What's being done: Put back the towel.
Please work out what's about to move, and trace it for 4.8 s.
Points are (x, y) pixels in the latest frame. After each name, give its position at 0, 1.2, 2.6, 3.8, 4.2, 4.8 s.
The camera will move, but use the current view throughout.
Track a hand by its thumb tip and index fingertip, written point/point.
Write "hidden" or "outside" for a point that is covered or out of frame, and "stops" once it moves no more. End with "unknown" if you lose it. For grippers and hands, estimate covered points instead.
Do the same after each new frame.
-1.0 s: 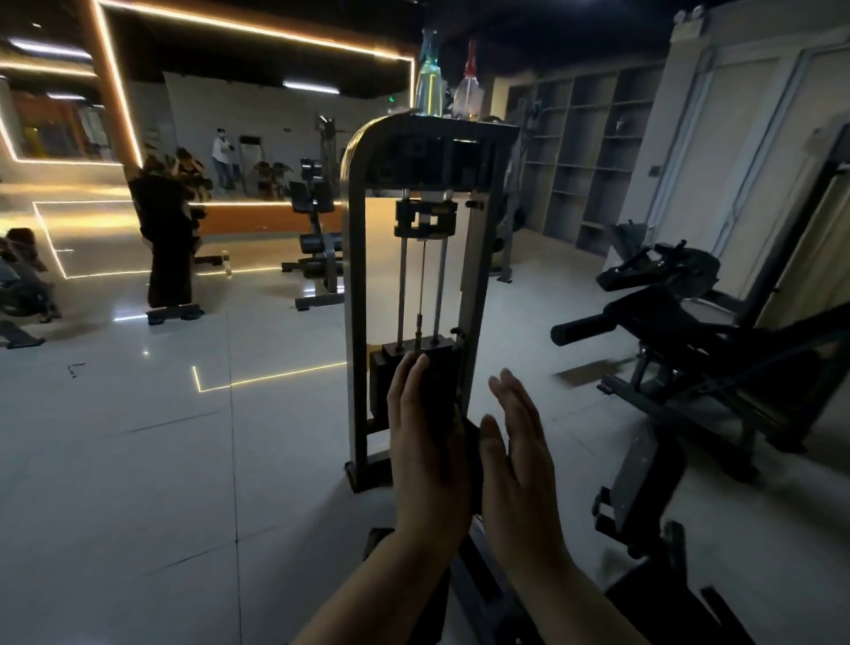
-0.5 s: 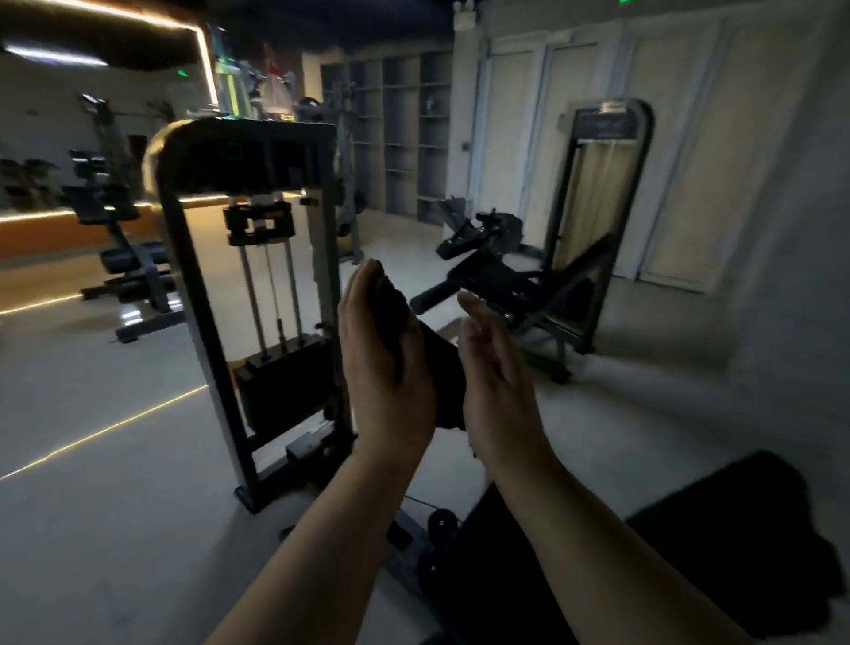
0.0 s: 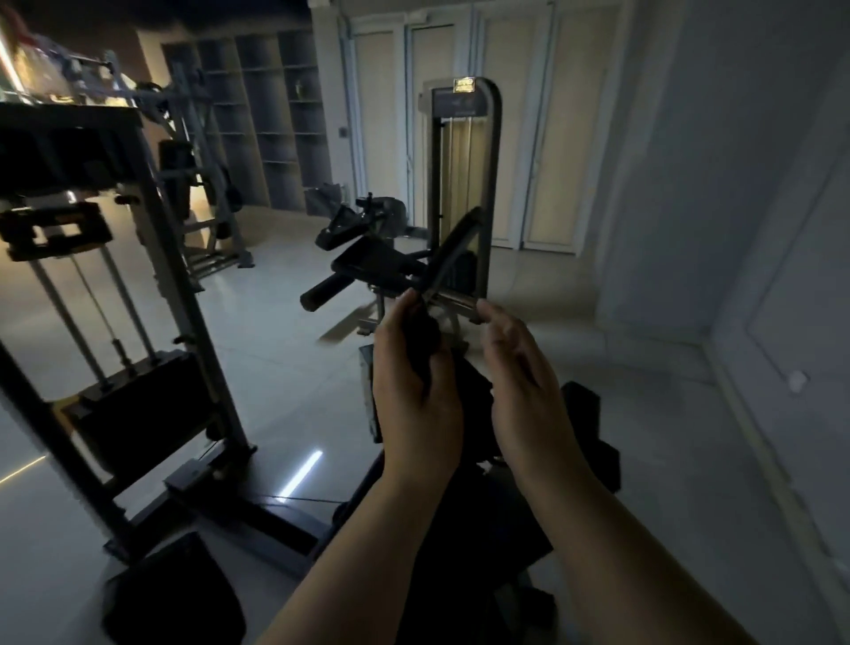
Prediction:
black towel: (445, 366) (634, 244) (444, 221) (326, 195) (294, 197) (230, 177)
left hand: (433, 348)/(415, 292) (613, 225)/(616, 227) (435, 214)/(433, 221) (329, 186)/(321, 192) (290, 180)/(285, 183) (212, 161)/(204, 172)
right hand: (490, 321)/(474, 289) (636, 232)/(631, 224) (445, 209)/(442, 206) (319, 185)/(317, 191) (291, 199)/(286, 199) (235, 161)/(224, 169)

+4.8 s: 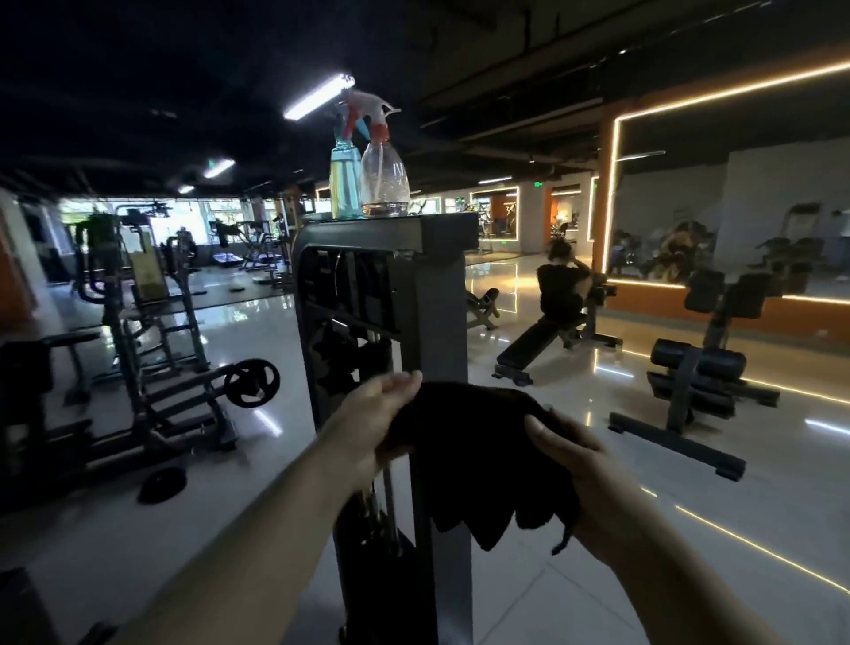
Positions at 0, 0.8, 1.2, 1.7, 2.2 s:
black towel: (481, 455) (474, 347) (421, 261) (431, 161) (434, 199)
left hand: (429, 380)/(432, 392) (455, 313)/(435, 333) (430, 231)/(427, 249) (415, 166)/(432, 128) (416, 199)/(429, 194)
right hand: (521, 425)/(502, 423) (488, 295)/(496, 300) (441, 279)/(421, 248) (439, 166)/(437, 139) (439, 182)/(441, 196)

